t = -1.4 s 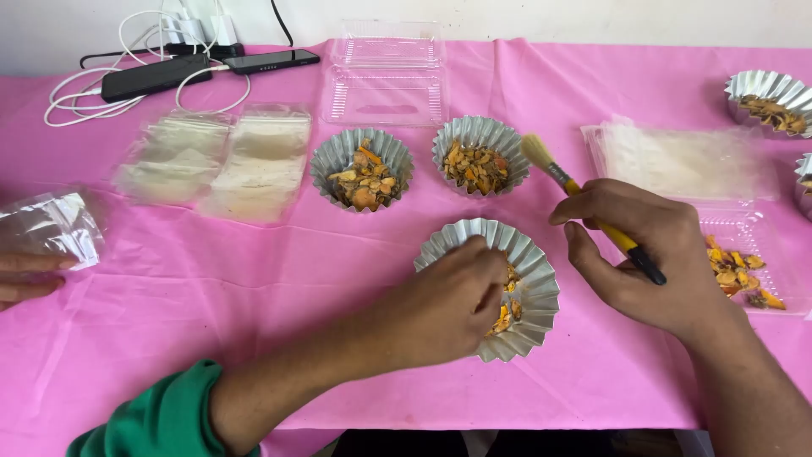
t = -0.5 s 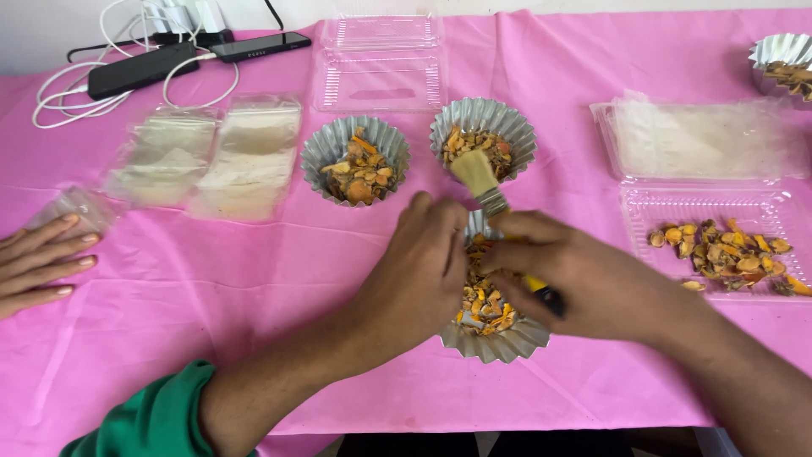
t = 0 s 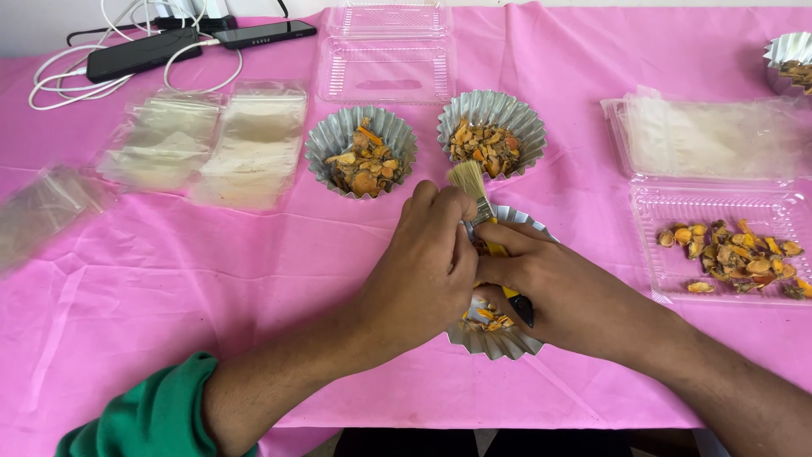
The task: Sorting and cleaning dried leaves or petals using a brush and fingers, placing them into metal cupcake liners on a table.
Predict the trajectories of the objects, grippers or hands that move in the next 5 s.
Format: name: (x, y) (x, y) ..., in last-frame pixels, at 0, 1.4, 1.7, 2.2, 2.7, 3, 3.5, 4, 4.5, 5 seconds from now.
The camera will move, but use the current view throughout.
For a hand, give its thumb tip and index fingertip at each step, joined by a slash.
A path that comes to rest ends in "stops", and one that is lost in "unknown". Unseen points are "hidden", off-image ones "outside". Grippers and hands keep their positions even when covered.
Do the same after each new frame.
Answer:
yellow-handled paintbrush: (492, 244) (561, 226) (564, 222) (574, 221) (568, 224) (595, 212) (648, 241) (669, 236) (659, 235) (663, 252)
dried orange piece: hidden (509, 236) (507, 242) (514, 241) (511, 239) (493, 221) (486, 214) (479, 206) stops
left hand: (453, 236)/(471, 228) (498, 240)/(493, 249) (501, 249)/(493, 255) (503, 252)/(524, 222) (503, 247)/(520, 227) (491, 225)/(503, 224) (474, 212)/(491, 201) (473, 208)/(490, 204) (472, 209)/(496, 192) (469, 209)/(484, 211)
right hand: (476, 298)/(473, 302) (511, 253)/(498, 227) (513, 249)/(499, 229) (525, 245)/(516, 235) (523, 247)/(515, 238) (609, 194)/(554, 211) (696, 215)/(616, 222) (761, 213)/(635, 212) (744, 215)/(591, 212) (742, 231)/(602, 233)

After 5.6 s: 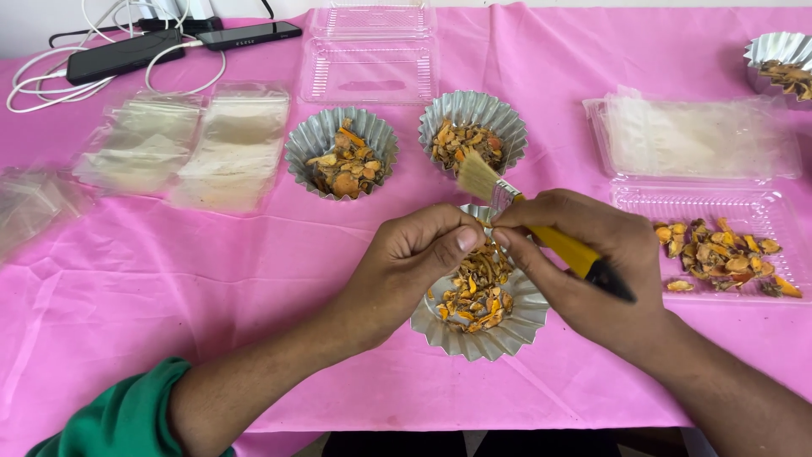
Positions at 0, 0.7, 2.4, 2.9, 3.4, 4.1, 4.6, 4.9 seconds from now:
yellow-handled paintbrush: (546, 228) (519, 247) (568, 226) (579, 228) (590, 231) (618, 244) (640, 259) (607, 265)
dried orange piece: (487, 232) (478, 227) (506, 243) hidden hidden hidden hidden hidden
dried orange-brown piece: hidden hidden hidden hidden (453, 267) (460, 236) (465, 212) (465, 211)
left hand: (470, 233)/(486, 250) (472, 229)/(488, 244) (492, 259)/(501, 267) (438, 313)/(452, 331) (478, 269)/(474, 288) (466, 218)/(472, 230) (459, 215)/(464, 229) (457, 212)/(452, 232)
right hand: (494, 240)/(494, 229) (486, 265)/(484, 243) (526, 250)/(520, 241) unknown

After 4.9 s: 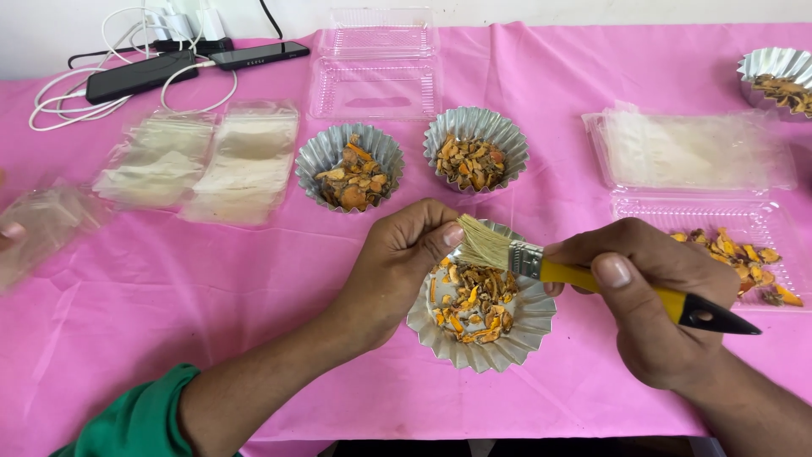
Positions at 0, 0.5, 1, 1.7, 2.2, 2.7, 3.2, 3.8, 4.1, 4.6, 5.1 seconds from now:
yellow-handled paintbrush: (606, 281) (629, 279) (601, 295) (642, 290) (550, 251) (549, 255) (537, 273) (629, 283) (625, 283) (609, 322) (650, 286)
dried orange-brown piece: (468, 228) (468, 226) (462, 220) (464, 232) (495, 261) (493, 261) (491, 262) hidden hidden hidden hidden
left hand: (459, 229)/(455, 248) (461, 230)/(459, 246) (455, 228)/(460, 243) (458, 237)/(457, 253) (479, 269)/(477, 280) (472, 245)/(476, 259) (476, 248)/(491, 272) (464, 239)/(452, 272) (468, 240)/(454, 271) (472, 242)/(459, 266) (472, 247)/(458, 272)
right hand: (607, 261)/(564, 253) (642, 262)/(598, 244) (601, 276)/(564, 265) (659, 269)/(592, 246) (521, 273)/(506, 245) (516, 270)/(514, 255) (505, 287)/(499, 267) (609, 270)/(581, 249) (615, 269)/(584, 249) (576, 311)/(550, 301) (652, 286)/(613, 261)

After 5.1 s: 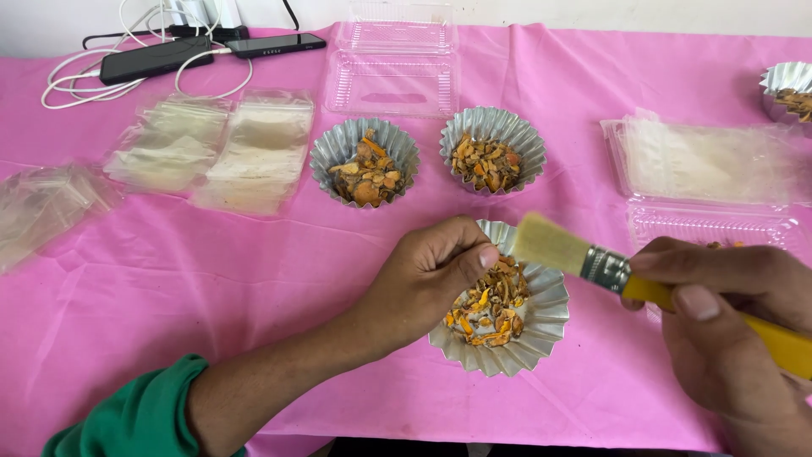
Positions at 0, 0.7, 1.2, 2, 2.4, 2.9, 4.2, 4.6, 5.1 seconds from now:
yellow-handled paintbrush: (679, 301) (644, 314) (637, 239) (807, 196) (648, 206) (555, 244) (544, 259) (563, 247) (559, 247)
dried orange-brown piece: hidden (485, 251) hidden hidden (782, 246) stops
left hand: (493, 251)/(476, 276) (479, 236)/(466, 266) (494, 248)/(478, 273) (487, 262)/(485, 273) (490, 298)/(489, 285) (496, 280)/(486, 296) (495, 303)/(474, 322) (506, 287)/(481, 305) (474, 277)/(472, 284)
right hand: (682, 301)/(639, 274) (620, 290)/(594, 275) (604, 236)/(578, 217) (728, 199)/(732, 196) (595, 244)/(590, 235) (513, 285)/(498, 272) (508, 305)/(501, 310) (518, 292)/(506, 281) (520, 291)/(497, 270)

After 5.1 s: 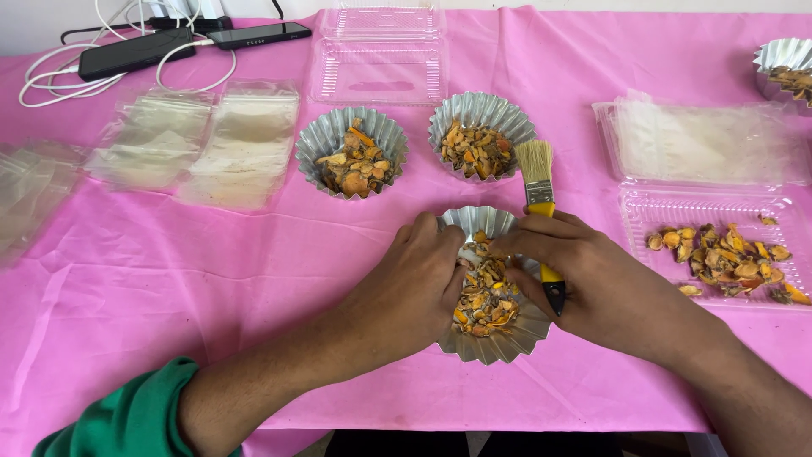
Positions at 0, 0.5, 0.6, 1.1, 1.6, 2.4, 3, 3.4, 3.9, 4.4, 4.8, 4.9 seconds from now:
yellow-handled paintbrush: (544, 228) (535, 229) (542, 223) (558, 220) (570, 219) (574, 242) (627, 291) (603, 285) (534, 254) (559, 251) (575, 254) (620, 288)
dried orange flake: hidden hidden hidden (494, 258) (503, 253) (489, 251) (463, 221) (474, 231) (489, 243) (505, 257) (497, 257) (477, 237)
left hand: (460, 263)/(459, 270) (464, 268)/(463, 277) (465, 262)/(464, 272) (490, 271)/(483, 269) (481, 255)/(475, 271) (483, 260)/(471, 277) (455, 237)/(445, 252) (452, 224)/(440, 247) (475, 254)/(470, 272) (496, 270)/(493, 280) (484, 267)/(479, 281) (472, 250)/(478, 252)
right hand: (505, 275)/(482, 255) (517, 294)/(494, 285) (515, 280)/(492, 270) (515, 266)/(500, 251) (519, 268)/(512, 249) (563, 268)/(520, 239) (682, 294)/(581, 260) (660, 319)/(563, 264) (515, 278)/(493, 244) (516, 270)/(514, 247) (542, 269)/(528, 247) (597, 293)/(569, 256)

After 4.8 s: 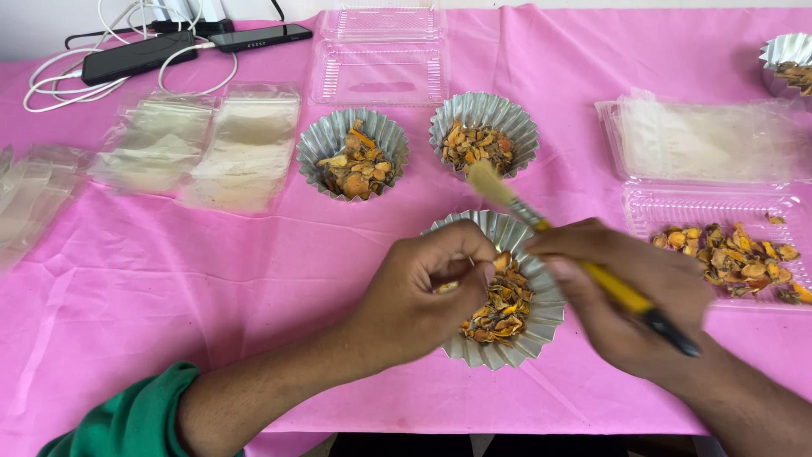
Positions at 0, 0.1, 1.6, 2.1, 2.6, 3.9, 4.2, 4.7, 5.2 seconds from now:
yellow-handled paintbrush: (581, 259) (627, 294) (549, 252) (573, 235) (595, 218) (556, 245) (557, 249) (616, 292) (600, 302)
dried orange flake: (501, 261) (481, 241) (500, 270) hidden hidden hidden hidden hidden hidden
dried pale orange slice: hidden hidden hidden hidden hidden (505, 264) (505, 270) (472, 231) hidden
left hand: (488, 272)/(483, 286) (476, 254)/(482, 256) (493, 270)/(478, 289) (476, 265)/(471, 280) (431, 327)/(467, 325) (497, 262)/(504, 273) (498, 266)/(497, 282) (466, 234)/(450, 254) (461, 228)/(450, 249)
right hand: (547, 275)/(532, 251) (603, 299)/(575, 261) (515, 284)/(503, 254) unknown

